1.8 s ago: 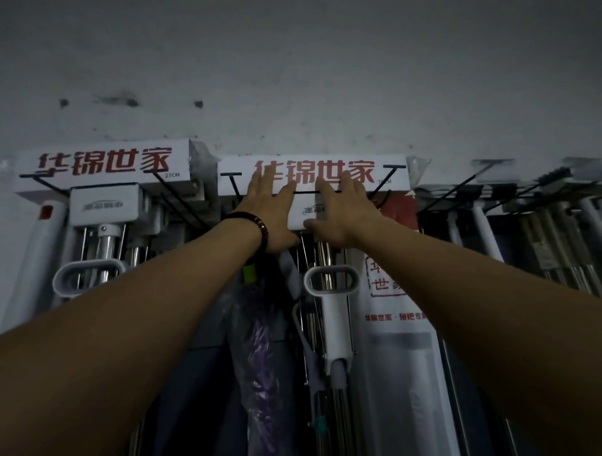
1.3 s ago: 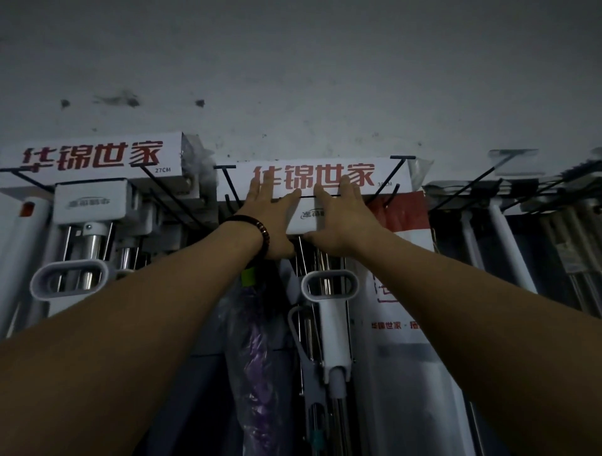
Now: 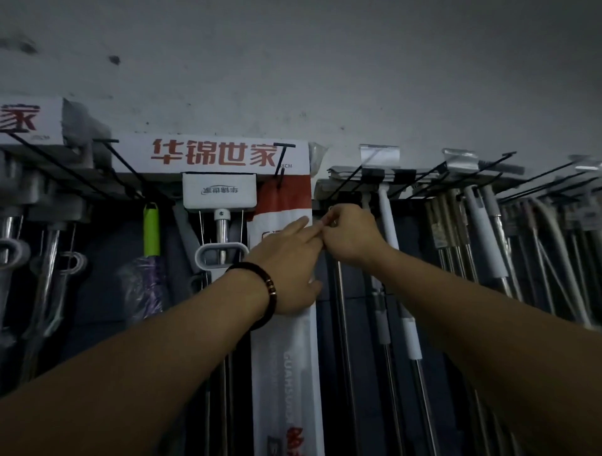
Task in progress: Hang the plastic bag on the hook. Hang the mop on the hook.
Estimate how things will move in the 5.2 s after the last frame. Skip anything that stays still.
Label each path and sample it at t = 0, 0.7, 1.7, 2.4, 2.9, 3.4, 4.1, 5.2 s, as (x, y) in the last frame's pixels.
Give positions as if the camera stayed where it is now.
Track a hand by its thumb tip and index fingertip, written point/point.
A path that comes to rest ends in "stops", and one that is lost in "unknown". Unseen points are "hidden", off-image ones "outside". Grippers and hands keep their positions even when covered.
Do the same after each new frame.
long white plastic bag with red top: (285, 338) (276, 315) (254, 321) (256, 313) (280, 315) (283, 312) (265, 313) (274, 347)
left hand: (324, 280)/(330, 229) (294, 258)/(287, 236) (296, 266)/(283, 252) (301, 266)/(296, 252) (311, 246)/(301, 221) (298, 252)/(289, 217) (289, 266)/(279, 234) (357, 269)/(344, 238)
right hand: (326, 231)/(322, 230) (291, 209)/(292, 217) (276, 215)/(281, 221) (283, 222)/(294, 222) (314, 173)/(301, 196) (292, 201)/(295, 206) (278, 215)/(286, 221) (366, 227)/(372, 206)

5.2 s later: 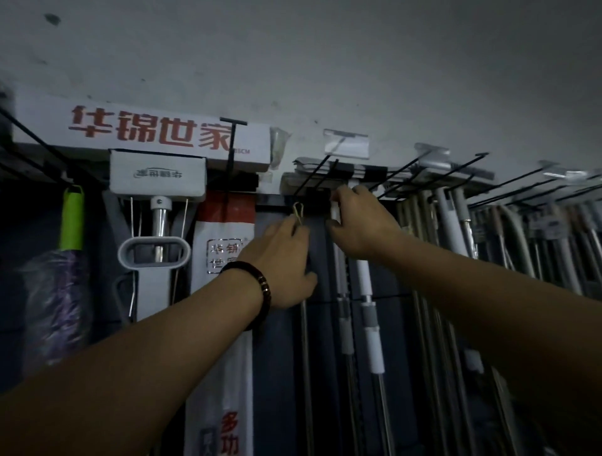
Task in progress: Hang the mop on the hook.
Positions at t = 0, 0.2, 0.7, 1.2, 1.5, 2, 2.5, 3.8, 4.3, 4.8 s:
flat mop with white grip and black-banded head: (366, 287) (367, 283) (371, 270) (362, 273) (359, 274) (363, 282) (363, 282) hidden hidden hidden
left hand: (315, 273)/(304, 236) (340, 260)/(329, 204) (362, 224)/(353, 164) (350, 228)/(341, 175) (348, 228)/(339, 177) (350, 256)/(336, 227) (220, 314)/(219, 289) outside outside outside
right hand: (329, 225)/(337, 203) (354, 216)/(357, 187) (361, 205)/(373, 164) (354, 212)/(364, 170) (354, 215)/(363, 174) (351, 235)/(346, 213) (247, 281)/(243, 285) outside outside outside

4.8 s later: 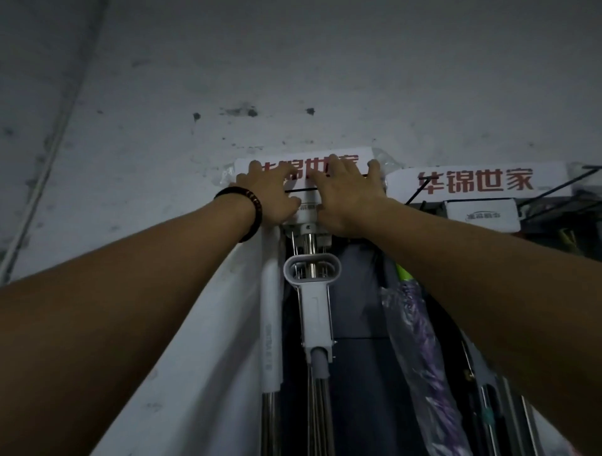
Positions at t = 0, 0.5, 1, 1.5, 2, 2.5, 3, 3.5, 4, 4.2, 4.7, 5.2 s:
steel mop pole with white grip: (271, 376) (271, 376) (271, 376) (271, 376) (261, 378) (268, 378) (272, 377) (281, 374) (283, 373) (283, 369) (283, 364) (286, 362)
bunch of steel mop poles with white grips: hidden hidden hidden (263, 369) (262, 362) (270, 354) (250, 358) (256, 359) (212, 376) stops
left hand: (301, 201)/(294, 168) (302, 204)/(300, 177) (296, 199)/(283, 164) (256, 280)/(255, 270) (271, 278)/(267, 265) (277, 280)/(271, 269) (266, 284)/(264, 250) (281, 280)/(269, 255) (259, 270)/(265, 275) (285, 304)/(273, 276) (289, 304)/(270, 281) (285, 358)/(271, 332)
right hand: (315, 209)/(313, 167) (313, 208)/(316, 180) (316, 206)/(319, 190) (277, 214)/(288, 215) (250, 240)/(261, 216) (258, 245)/(266, 220) (261, 246)/(267, 224) (267, 248)/(273, 223) (269, 247)/(274, 224) (267, 250)/(275, 226) (271, 264)/(275, 237) (303, 297)/(313, 290)

